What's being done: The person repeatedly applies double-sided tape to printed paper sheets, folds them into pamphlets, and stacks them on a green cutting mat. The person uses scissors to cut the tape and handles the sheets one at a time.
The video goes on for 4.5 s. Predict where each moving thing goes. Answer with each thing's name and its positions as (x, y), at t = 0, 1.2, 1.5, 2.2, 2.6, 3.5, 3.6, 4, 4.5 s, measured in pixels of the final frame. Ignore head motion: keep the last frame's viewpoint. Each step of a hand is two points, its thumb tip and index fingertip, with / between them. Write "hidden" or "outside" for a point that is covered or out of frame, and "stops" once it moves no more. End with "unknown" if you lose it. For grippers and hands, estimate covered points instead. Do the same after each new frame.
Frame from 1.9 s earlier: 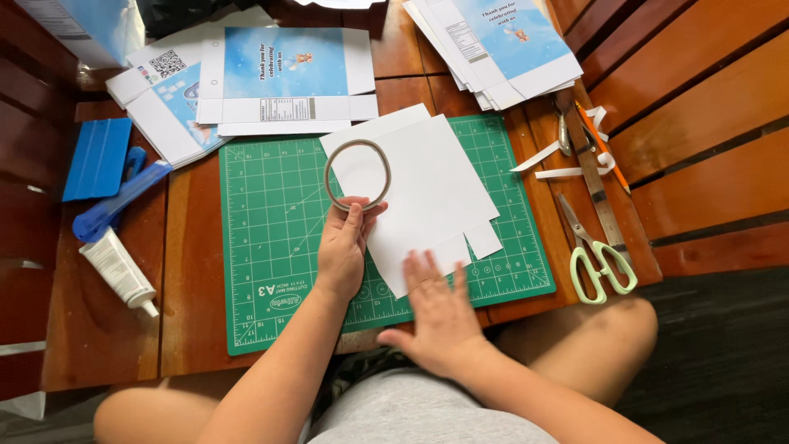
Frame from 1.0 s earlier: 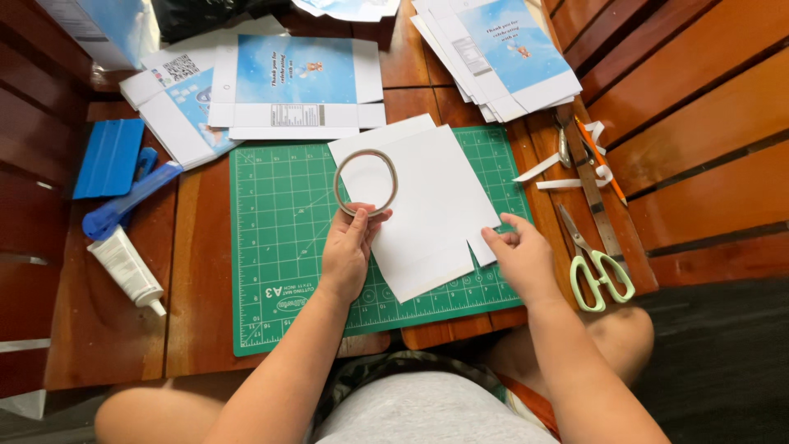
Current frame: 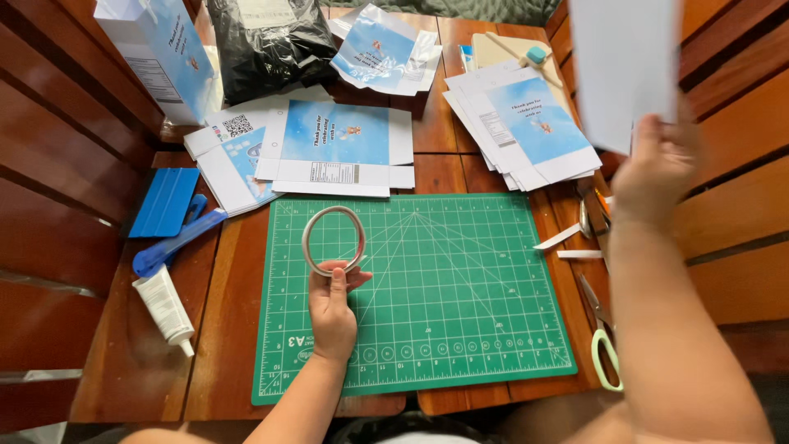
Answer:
roll of double-sided tape: (334, 241) (342, 241) (342, 241) (333, 242) (329, 243) (442, 291) (442, 298) (462, 301) (550, 339)
blue printed paper sheet with white back: (338, 144) (335, 146) (335, 144) (433, 132) (464, 266) stops
left hand: (336, 271)/(345, 266) (340, 270)/(349, 266) (340, 270)/(349, 266) (332, 271)/(342, 266) (331, 273)/(340, 269) (419, 308)/(425, 293) (432, 312)/(439, 301) (450, 324)/(450, 327) (440, 317)/(447, 299)
right hand: (649, 113)/(667, 90) (369, 197)/(363, 178) (375, 194)/(370, 191) (486, 193)/(480, 195) (413, 312)/(409, 289) (449, 319)/(436, 312) (447, 323)/(436, 317) (464, 325)/(455, 306) (516, 333)/(515, 335)

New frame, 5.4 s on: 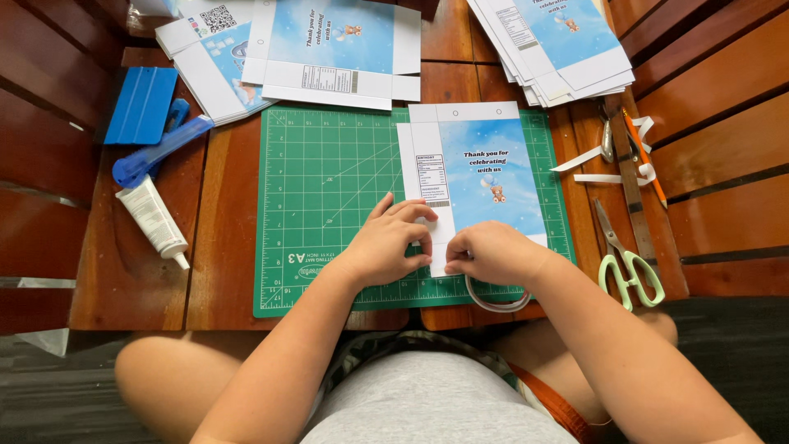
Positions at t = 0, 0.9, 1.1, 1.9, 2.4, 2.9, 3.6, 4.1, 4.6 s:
roll of double-sided tape: (498, 285) (497, 280) (497, 279) (504, 276) (510, 269) (511, 271) (504, 270) (499, 268) (472, 258)
left hand: (433, 264)/(426, 258) (434, 273)/(422, 259) (435, 274)/(423, 260) (440, 278)/(427, 260) (439, 276)/(426, 259) (440, 277)/(427, 261) (457, 268)/(439, 241) (462, 271)/(442, 239) (460, 287)/(449, 261)
right hand: (451, 270)/(463, 271) (450, 272)/(461, 271) (450, 271)/(460, 270) (461, 265)/(456, 262) (467, 265)/(476, 273) (467, 264)/(476, 272) (469, 257)/(480, 274) (486, 274)/(473, 250) (481, 260)/(468, 251)

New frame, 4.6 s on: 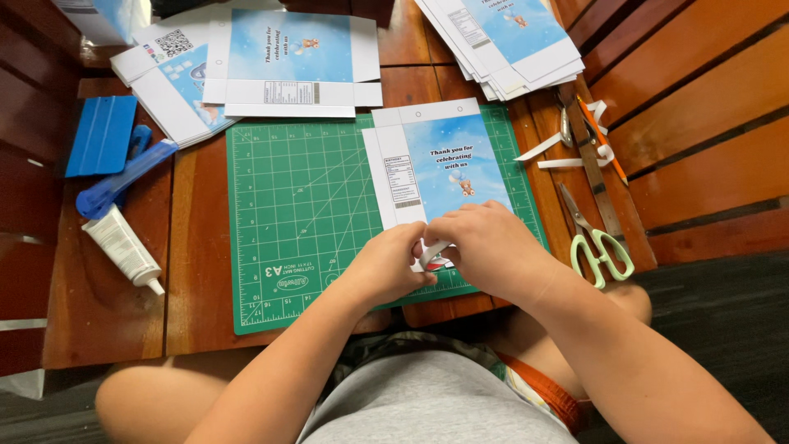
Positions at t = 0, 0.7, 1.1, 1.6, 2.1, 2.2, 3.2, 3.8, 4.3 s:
roll of double-sided tape: (441, 253) (433, 231) (451, 230) (450, 231) (453, 230) (453, 229) (457, 229) (410, 209) (407, 199)
scissors with light green handles: (590, 237) (589, 239) (607, 273) (484, 309) (479, 306) (478, 304) (476, 305) (593, 251) (603, 242)
left hand: (433, 282)/(421, 258) (427, 251)/(415, 255) (448, 250)/(436, 255) (440, 239)/(438, 248) (444, 236)/(435, 253) (446, 236)/(436, 252) (449, 235)/(439, 252) (381, 215)/(408, 235) (376, 200)/(401, 225)
right hand: (450, 253)/(436, 247) (594, 272)/(604, 243) (603, 311)/(620, 264) (484, 344)/(495, 300) (480, 334)/(489, 296) (479, 332)/(488, 295) (476, 333)/(483, 294) (590, 268)/(600, 239) (447, 288)/(447, 253)

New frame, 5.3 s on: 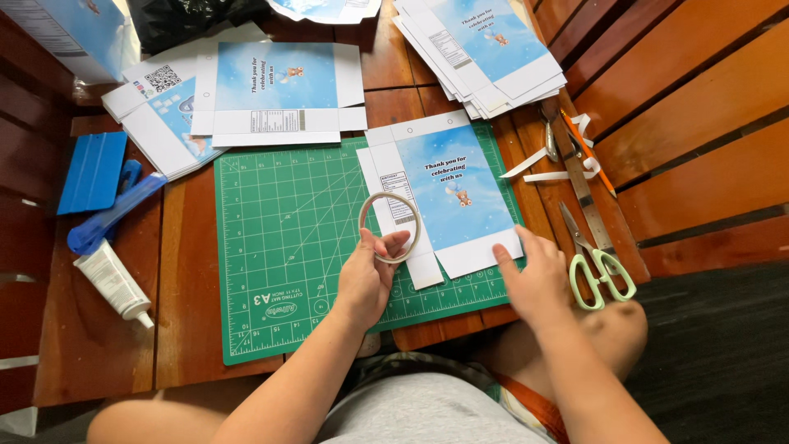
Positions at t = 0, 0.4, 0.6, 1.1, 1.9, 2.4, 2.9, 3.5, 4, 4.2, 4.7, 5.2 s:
roll of double-sided tape: (390, 227) (394, 228) (395, 229) (380, 230) (288, 223) (360, 241) (439, 255) (452, 257) (490, 266) (487, 293) (448, 279) (447, 284)
blue printed paper sheet with white back: (440, 196) (440, 195) (440, 196) (450, 204) (421, 173) (407, 192) stops
left hand: (357, 230)/(382, 254) (363, 231)/(386, 254) (364, 231)/(386, 255) (347, 235)/(373, 256) (258, 239)/(290, 253) (336, 251)/(366, 268) (394, 262)/(398, 242) (421, 277)/(414, 279) (409, 263)/(400, 239) (387, 262)/(388, 254) (387, 273)/(381, 272) (391, 281)/(380, 277)
right hand: (493, 249)/(513, 234) (493, 244)/(520, 232) (488, 243)/(517, 233) (492, 245)/(506, 235) (412, 250)/(400, 249) (386, 283)/(383, 253) (435, 278)/(421, 265) (442, 278)/(447, 266) (464, 263)/(469, 261) (462, 285)/(471, 286) (407, 269)/(415, 268) (407, 272)/(413, 271)

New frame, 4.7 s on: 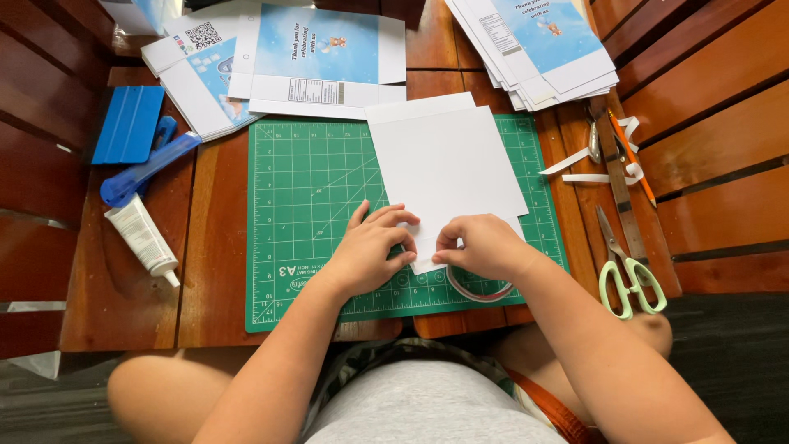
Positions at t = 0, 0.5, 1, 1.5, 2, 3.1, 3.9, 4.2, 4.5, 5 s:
roll of double-sided tape: (480, 273) (477, 278) (476, 280) (476, 279) (490, 267) (539, 249) (541, 250) (545, 249) hidden hidden
left hand: (416, 260)/(410, 258) (419, 268)/(409, 263) (420, 271)/(409, 264) (418, 273)/(409, 264) (420, 275)/(410, 262) (421, 274)/(412, 264) (421, 272)/(411, 261) (446, 266)/(430, 239) (472, 257)/(456, 217) (488, 252)/(474, 215)
right hand: (438, 258)/(445, 258) (437, 260)/(443, 260) (433, 261)/(441, 262) (433, 260)/(442, 261) (456, 252)/(460, 258) (488, 247)/(498, 254) (488, 249)/(499, 255) (488, 247)/(500, 250) (494, 236)/(505, 235) (499, 232)/(505, 223)

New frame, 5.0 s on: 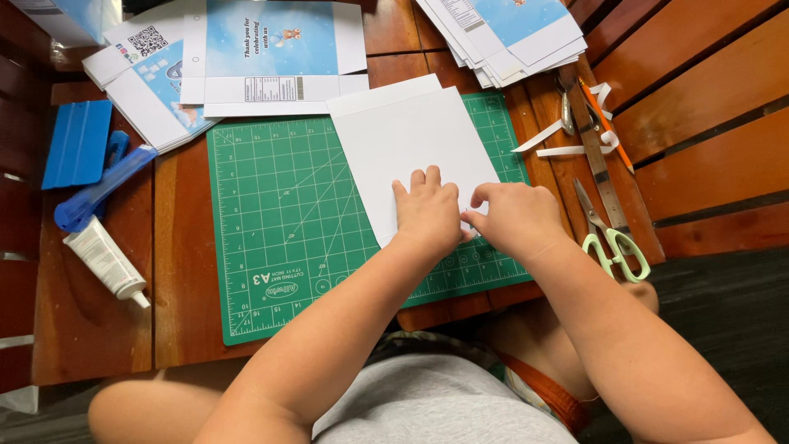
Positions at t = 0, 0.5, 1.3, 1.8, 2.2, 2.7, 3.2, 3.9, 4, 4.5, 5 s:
roll of double-sided tape: hidden hidden (497, 207) (493, 202) (493, 198) (496, 197) (497, 202) (498, 202) (499, 202) (467, 166) (396, 165)
scissors with light green handles: (603, 232) (603, 232) (598, 234) (570, 258) (506, 286) (500, 280) (497, 281) (499, 280) (500, 280) (579, 230) (590, 229)
left hand: (465, 236)/(447, 201) (466, 237)/(454, 206) (473, 228)/(462, 236) (472, 225)/(457, 235) (473, 224)/(467, 229) (476, 227)/(471, 228) (477, 228)/(470, 233) (477, 225)/(472, 231) (477, 224)/(472, 230) (445, 195)/(456, 196) (379, 197)/(393, 198)
right hand: (472, 215)/(479, 205) (473, 207)/(479, 205) (600, 263)/(608, 239) (569, 296)/(590, 250) (498, 321)/(517, 279) (501, 308)/(508, 273) (496, 306)/(505, 273) (502, 303)/(505, 273) (504, 303)/(506, 273) (576, 251)/(591, 224) (443, 263)/(450, 241)

